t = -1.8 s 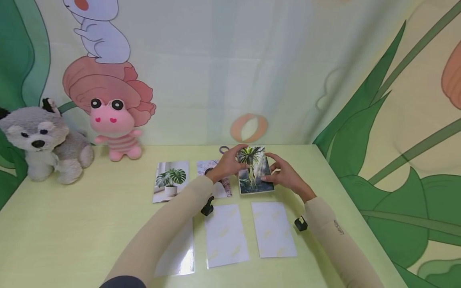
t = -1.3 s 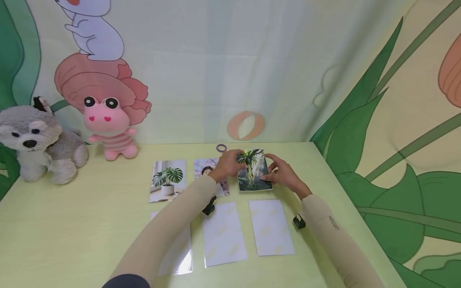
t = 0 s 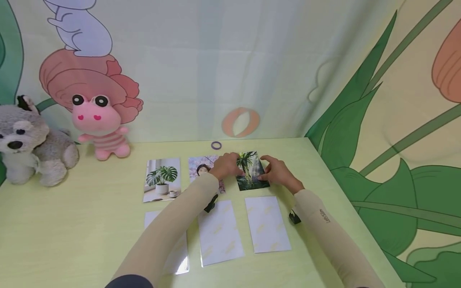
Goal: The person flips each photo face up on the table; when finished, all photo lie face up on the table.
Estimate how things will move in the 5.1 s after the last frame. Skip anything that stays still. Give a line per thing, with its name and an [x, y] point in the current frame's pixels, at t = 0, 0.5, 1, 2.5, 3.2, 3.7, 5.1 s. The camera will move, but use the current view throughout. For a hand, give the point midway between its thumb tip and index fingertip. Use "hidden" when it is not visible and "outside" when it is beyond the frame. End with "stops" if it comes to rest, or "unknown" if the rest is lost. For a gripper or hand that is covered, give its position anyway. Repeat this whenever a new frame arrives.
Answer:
aurora photo: [267, 224] [267, 224] [267, 224] [267, 224] [270, 223] [271, 221] [271, 191]
left hand: [242, 165] [242, 165] [249, 171] [260, 235] [260, 235] [262, 230] [278, 202]
right hand: [257, 165] [257, 167] [269, 167] [267, 194] [266, 194] [267, 193] [274, 170]

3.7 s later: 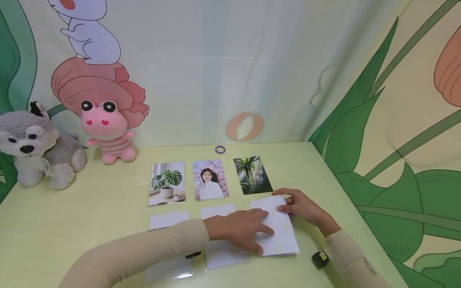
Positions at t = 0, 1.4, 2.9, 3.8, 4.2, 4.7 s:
aurora photo: [274, 226] [275, 196] [271, 190] [270, 175] [267, 175] [270, 182]
left hand: [266, 234] [281, 206] [270, 184] [264, 165] [260, 164] [257, 159]
right hand: [271, 197] [278, 174] [281, 168] [285, 167] [282, 167] [280, 171]

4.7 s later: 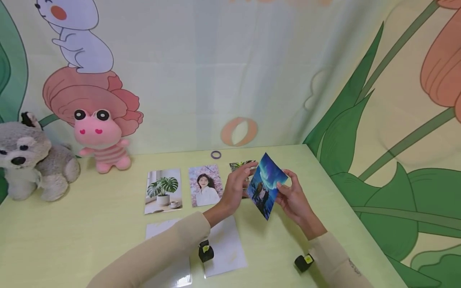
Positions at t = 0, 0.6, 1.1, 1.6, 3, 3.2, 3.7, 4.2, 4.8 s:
aurora photo: [267, 186] [265, 199] [267, 201] [268, 198] [272, 227] [272, 227] [271, 226] [267, 228] [267, 228]
left hand: [252, 164] [257, 172] [257, 178] [257, 177] [255, 207] [254, 207] [253, 209] [249, 203] [223, 237]
right hand: [276, 174] [271, 175] [273, 175] [273, 184] [274, 213] [274, 213] [273, 215] [270, 197] [247, 194]

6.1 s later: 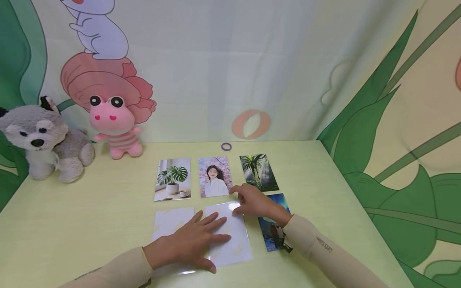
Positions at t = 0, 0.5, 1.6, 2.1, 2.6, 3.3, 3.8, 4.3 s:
waterfall photo: [229, 234] [230, 233] [231, 214] [227, 200] [227, 194] [226, 195] [226, 194] [224, 178]
left hand: [224, 246] [224, 245] [235, 224] [240, 215] [241, 202] [229, 186] [227, 183] [220, 172]
right hand: [230, 198] [230, 197] [235, 182] [237, 172] [236, 167] [236, 160] [236, 159] [240, 160]

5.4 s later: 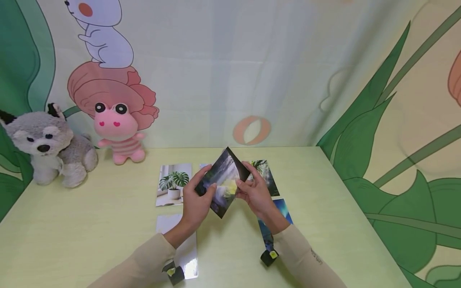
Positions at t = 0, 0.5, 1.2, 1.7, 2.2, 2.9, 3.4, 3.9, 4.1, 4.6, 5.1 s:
waterfall photo: [223, 182] [226, 192] [228, 206] [228, 206] [229, 209] [230, 226] [230, 233] [229, 236] stops
left hand: [216, 172] [211, 167] [225, 178] [225, 180] [224, 183] [224, 198] [224, 207] [223, 210] [223, 211] [214, 207] [189, 227]
right hand: [239, 169] [241, 172] [235, 178] [237, 182] [237, 198] [238, 216] [237, 223] [237, 227] [237, 228] [233, 205] [209, 204]

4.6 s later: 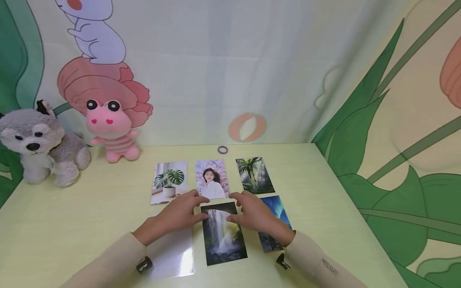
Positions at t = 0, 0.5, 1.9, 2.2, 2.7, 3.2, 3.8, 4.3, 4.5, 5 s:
white-backed photo: [172, 246] [172, 246] [172, 246] [172, 246] [173, 242] [172, 238] [178, 210] [182, 197] [182, 196] [177, 191]
left hand: [210, 204] [184, 225] [176, 249] [176, 249] [176, 249] [178, 244] [190, 221] [190, 204] [188, 202] [180, 186]
right hand: [228, 203] [205, 201] [184, 208] [183, 207] [183, 209] [182, 204] [190, 178] [194, 167] [195, 167] [192, 166]

